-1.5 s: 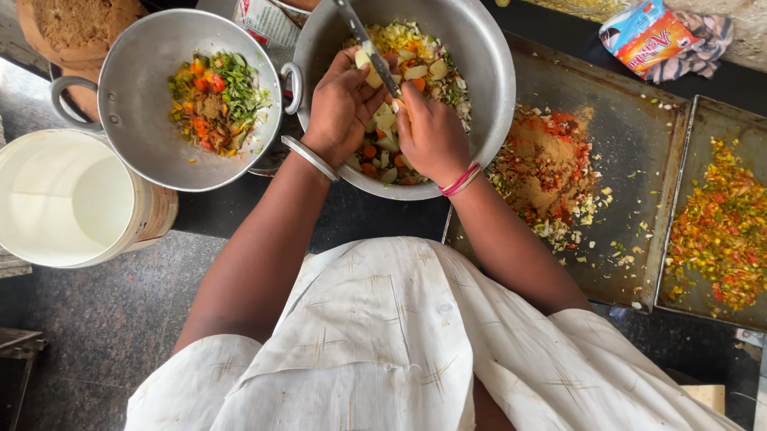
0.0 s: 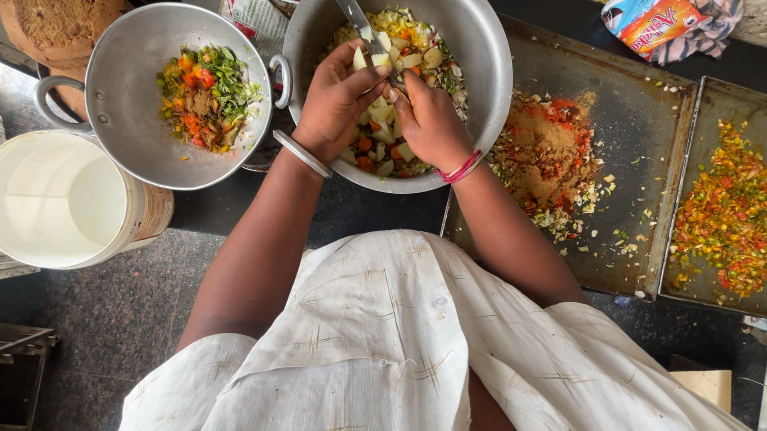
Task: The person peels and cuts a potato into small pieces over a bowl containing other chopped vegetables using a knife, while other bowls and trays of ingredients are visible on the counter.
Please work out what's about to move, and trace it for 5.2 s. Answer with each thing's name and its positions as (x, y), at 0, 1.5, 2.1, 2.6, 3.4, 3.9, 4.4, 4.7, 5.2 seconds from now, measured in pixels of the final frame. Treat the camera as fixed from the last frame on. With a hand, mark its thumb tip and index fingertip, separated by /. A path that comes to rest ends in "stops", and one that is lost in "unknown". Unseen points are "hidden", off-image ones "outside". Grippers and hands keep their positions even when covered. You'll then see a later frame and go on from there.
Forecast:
long knife with yellow and blue handle: (373, 43) (424, 63) (437, 59) (416, 55) (410, 48) (388, 62) (444, 61) (437, 62) (426, 57)
left hand: (379, 68)/(379, 46) (399, 133)/(399, 125) (395, 132)/(397, 119) (389, 81)/(387, 57) (375, 68)/(381, 54) (377, 73)/(381, 60) (403, 122)/(404, 107) (396, 137)/(399, 130) (401, 139)/(404, 129)
right hand: (393, 96)/(398, 89) (418, 79)/(425, 51) (429, 72)/(431, 52) (411, 81)/(408, 61) (411, 87)/(414, 78) (401, 101)/(407, 77) (435, 75)/(422, 80) (430, 76)/(418, 78) (420, 79)/(409, 86)

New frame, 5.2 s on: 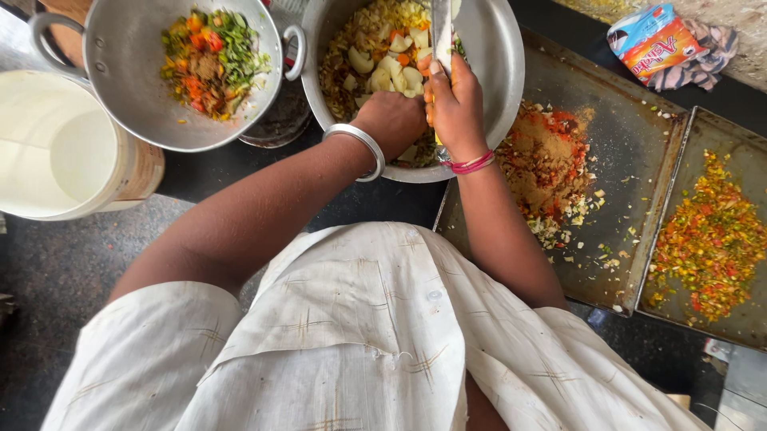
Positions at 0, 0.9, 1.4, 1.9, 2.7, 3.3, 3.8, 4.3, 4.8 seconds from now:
long knife with yellow and blue handle: (442, 42) (448, 42) (449, 36) (444, 43) (459, 49) (414, 31) (412, 39) (406, 45) (402, 46)
left hand: (407, 125)/(410, 115) (402, 124)/(406, 119) (407, 91)/(397, 68) (396, 99)/(409, 69) (402, 130)/(412, 119) (401, 55)/(401, 21) (397, 59)/(397, 25) stops
right hand: (434, 64)/(423, 69) (438, 66)/(427, 64) (433, 64)/(423, 62) (433, 67)/(422, 63) (444, 63)/(434, 59) (416, 69)/(414, 67) (415, 80)/(419, 63) (411, 85)/(420, 60) (409, 90)/(418, 57)

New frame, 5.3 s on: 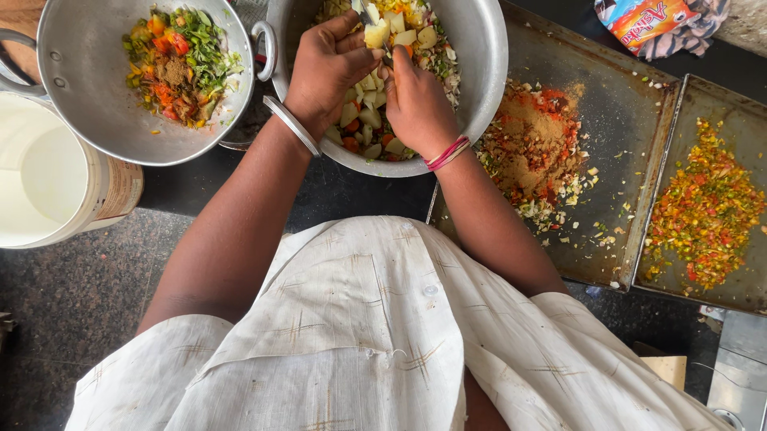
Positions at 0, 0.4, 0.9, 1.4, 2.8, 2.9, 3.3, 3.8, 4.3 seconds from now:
left hand: (376, 54)/(371, 10) (381, 59)/(379, 12) (381, 58)/(386, 33) (381, 55)/(388, 26) (368, 37)/(374, 16) (367, 41)/(372, 15) (368, 44)/(366, 7) (366, 45)/(358, 4) (363, 44)/(364, 11)
right hand: (389, 82)/(394, 48) (388, 76)/(387, 59) (382, 68)/(375, 80) (387, 67)/(376, 81) (393, 64)/(397, 56) (394, 72)/(398, 53) stops

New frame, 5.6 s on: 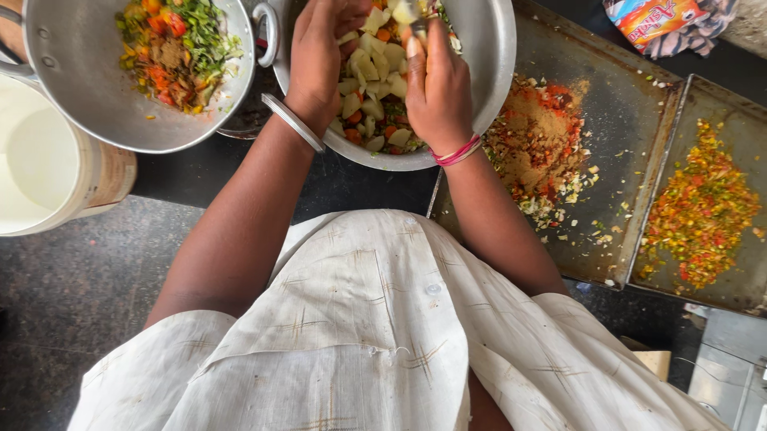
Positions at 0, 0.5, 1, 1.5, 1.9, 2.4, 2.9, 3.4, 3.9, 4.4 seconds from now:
long knife with yellow and blue handle: (419, 19) (419, 18) (399, 26) outside outside (664, 158) (624, 241) (671, 315) (704, 267) (659, 230)
left hand: (328, 1)/(358, 2) (331, 2)/outside outside outside outside (460, 105)/(463, 68) (612, 250)/(633, 221) (586, 297)/(639, 259) (557, 259)/(562, 235) (525, 272)/(516, 240)
right hand: (414, 55)/(419, 30) (419, 56)/(419, 44) (417, 82)/(427, 38) (416, 75)/(427, 25) (425, 68)/(437, 23) (592, 184)/(611, 164) (588, 271)/(595, 257) (632, 320)/(681, 323) (662, 306)/(740, 297) (623, 262)/(682, 234)

